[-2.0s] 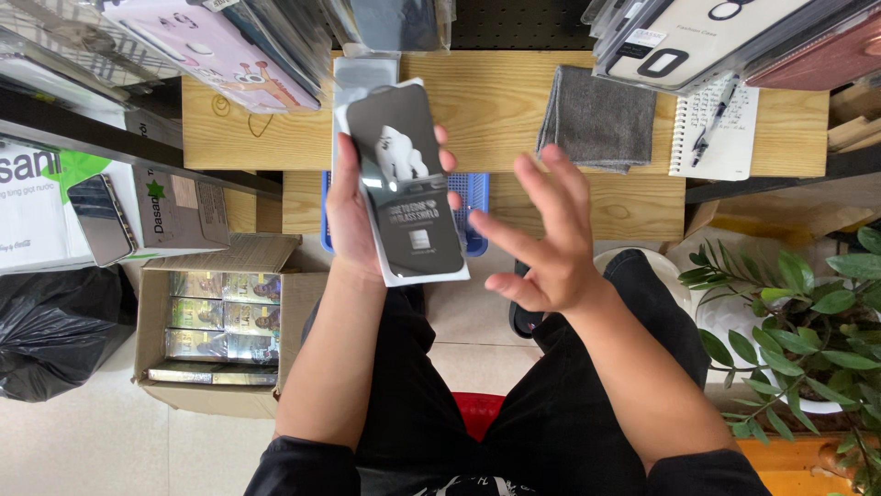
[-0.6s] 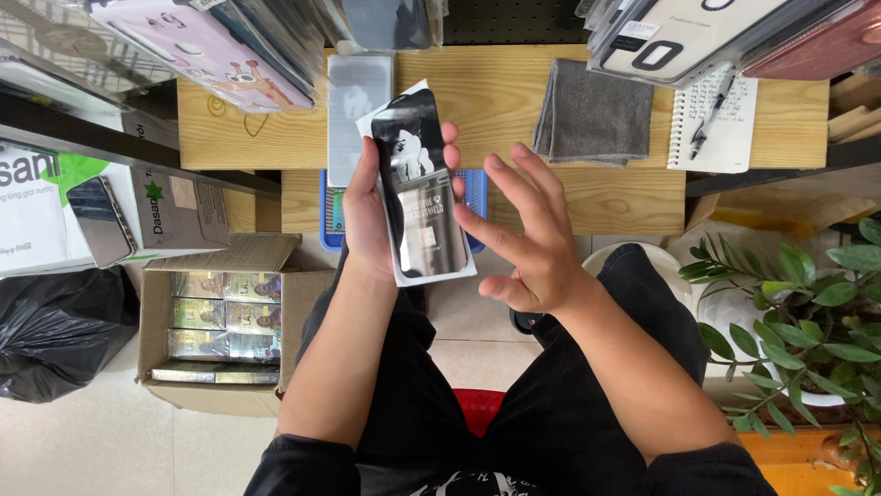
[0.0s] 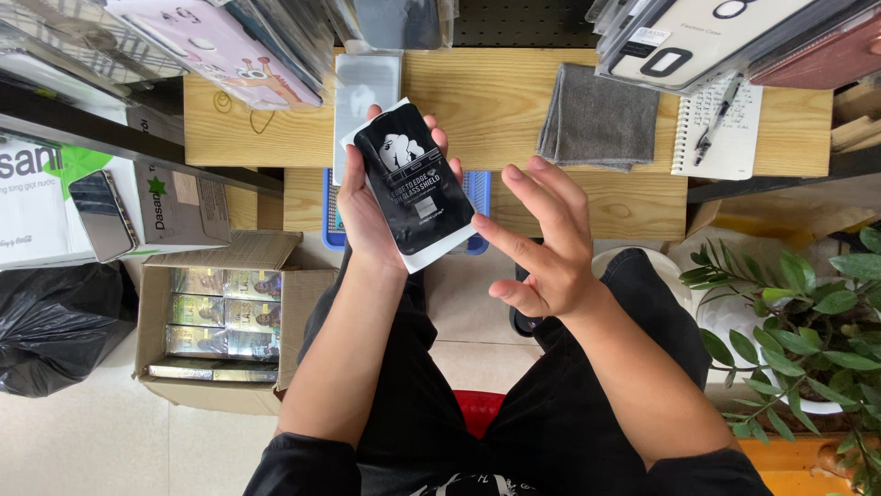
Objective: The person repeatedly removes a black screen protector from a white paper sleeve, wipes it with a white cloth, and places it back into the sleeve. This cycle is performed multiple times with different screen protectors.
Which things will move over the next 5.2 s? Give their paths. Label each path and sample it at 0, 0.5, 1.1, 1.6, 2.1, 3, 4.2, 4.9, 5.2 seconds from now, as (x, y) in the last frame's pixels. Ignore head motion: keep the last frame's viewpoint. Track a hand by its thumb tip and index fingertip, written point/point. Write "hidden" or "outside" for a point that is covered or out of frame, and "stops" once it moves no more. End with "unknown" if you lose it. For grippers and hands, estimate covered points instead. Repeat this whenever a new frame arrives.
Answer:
black screen protector: (413, 179) (417, 182) (429, 188) (415, 183) (440, 186) (509, 190) (578, 209) (570, 215) (541, 225)
white paper sleeve: (414, 189) (423, 201) (435, 207) (421, 201) (422, 196) (496, 198) (436, 180) (455, 178) (453, 162)
left hand: (352, 140)/(378, 106) (350, 148)/(380, 129) (366, 148)/(401, 134) (350, 146)/(380, 120) (392, 141)/(398, 110) (513, 231)/(490, 138) (441, 176)/(408, 113) (468, 180)/(449, 121) (496, 183)/(444, 122)
right hand: (492, 300)/(471, 223) (471, 279)/(459, 222) (457, 302)/(432, 249) (481, 292)/(461, 235) (467, 308)/(441, 256) (555, 277)/(511, 192) (657, 161)/(556, 118) (649, 164)/(558, 124) (599, 187)/(523, 148)

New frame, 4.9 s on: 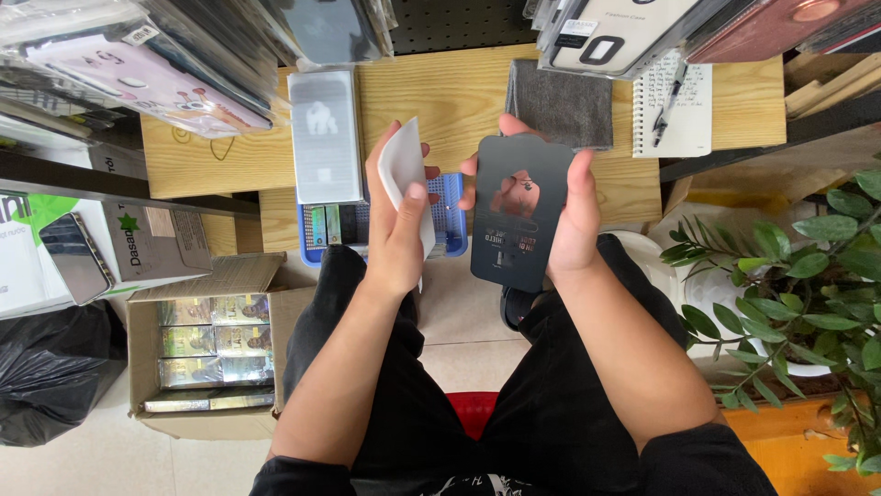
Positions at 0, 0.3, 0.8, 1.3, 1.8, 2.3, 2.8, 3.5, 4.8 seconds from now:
black screen protector: (520, 211) (493, 223) (561, 175) (525, 195) (496, 200) (563, 170) (572, 167) (550, 178) (406, 201)
white paper sleeve: (406, 186) (399, 171) (467, 204) (444, 198) (451, 211) (481, 214) (451, 200) (446, 196) (415, 224)
left hand: (416, 187)/(395, 130) (441, 188)/(387, 132) (498, 229)/(451, 154) (508, 222)/(403, 148) (518, 233)/(412, 172) (537, 244)/(456, 168) (506, 235)/(426, 145) (493, 234)/(429, 145) (361, 171)/(414, 162)
right hand: (586, 154)/(500, 123) (540, 181)/(469, 149) (645, 122)/(559, 81) (589, 143)/(506, 113) (543, 173)/(478, 136) (652, 112)/(558, 80) (667, 104)/(576, 77) (626, 117)/(546, 84) (433, 250)/(438, 246)

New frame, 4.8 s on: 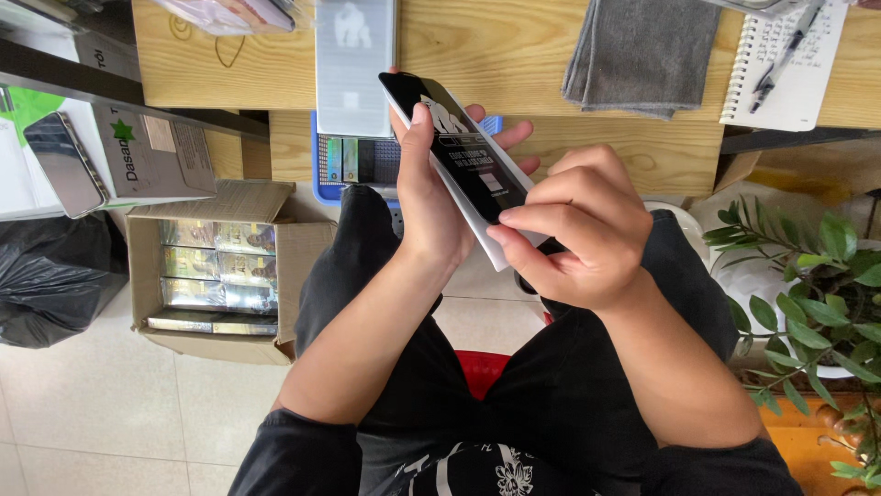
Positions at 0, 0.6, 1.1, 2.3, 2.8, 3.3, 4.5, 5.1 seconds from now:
black screen protector: (457, 149) (426, 137) (434, 155) (439, 149) (465, 136) (552, 203) (748, 141) (578, 168)
white paper sleeve: (464, 179) (437, 168) (454, 187) (464, 190) (478, 174) (511, 207) (525, 243) (541, 222)
left hand: (409, 104)/(469, 99) (394, 117)/(354, 76) (400, 157)/(340, 103) (369, 128)/(393, 61) (409, 113)/(507, 61) (525, 155)/(552, 144) (559, 229)/(554, 217) (550, 187)/(543, 169)
right hand: (492, 219)/(499, 216) (511, 214)/(518, 200) (544, 221)/(530, 227) (560, 242)/(509, 231) (566, 148)/(562, 113) (668, 105)/(587, 52) outside (667, 108)/(569, 106)

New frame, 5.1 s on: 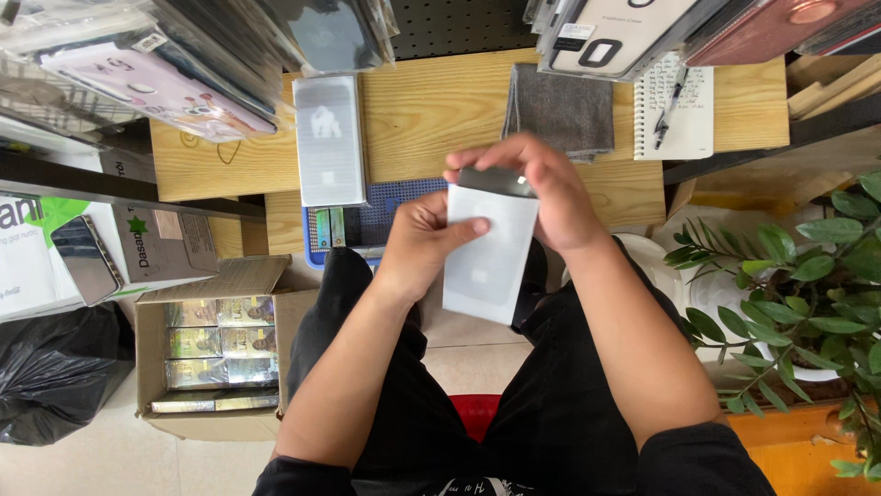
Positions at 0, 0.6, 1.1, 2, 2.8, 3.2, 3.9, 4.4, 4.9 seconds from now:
white paper sleeve: (487, 255) (445, 181) (452, 189) (450, 189) (465, 138) (451, 148) (451, 141) (451, 142) (456, 130)
stack of sleeved screen protectors: (329, 141) (329, 141) (329, 141) (329, 141) (325, 135) (326, 131) (320, 130) (441, 139) (460, 118)
left hand: (488, 226)/(483, 213) (433, 193)/(407, 171) (437, 187)/(412, 186) (422, 192)/(415, 167) (369, 174)/(300, 131) (362, 179)/(301, 127) (352, 186)/(288, 135) (428, 192)/(397, 123) (446, 145)/(423, 114)
right hand: (538, 157)/(482, 164) (483, 170)/(494, 163) (477, 179)/(505, 182) (498, 180)/(489, 166) (482, 167)/(501, 143) (470, 170)/(486, 147) (468, 170)/(482, 141) (462, 165)/(473, 127) (453, 148)/(477, 119)

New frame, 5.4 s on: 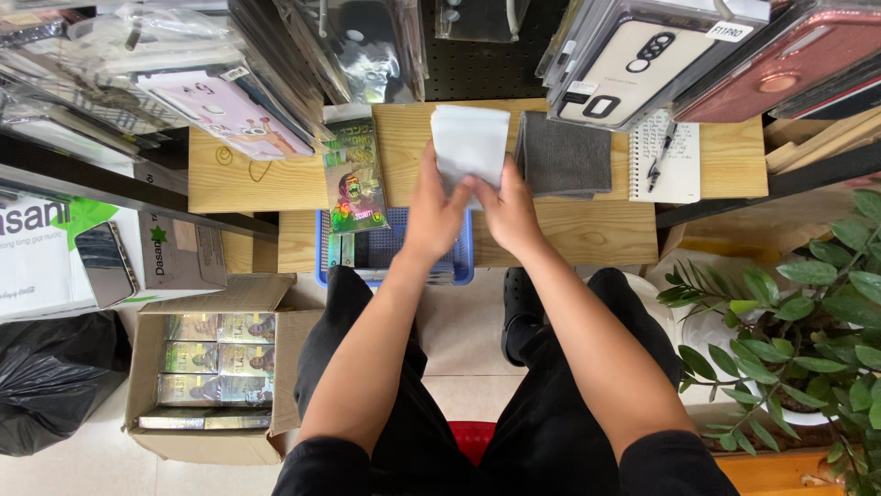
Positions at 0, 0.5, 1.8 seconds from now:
white paper sleeve: (469, 152) (486, 168) (494, 174)
stack of sleeved screen protectors: (469, 146) (441, 179) (444, 180)
left hand: (475, 176)/(441, 133) (434, 176)/(458, 163) (456, 185)/(450, 162)
right hand: (463, 176)/(477, 162) (491, 182)/(481, 175) (496, 186)/(497, 175)

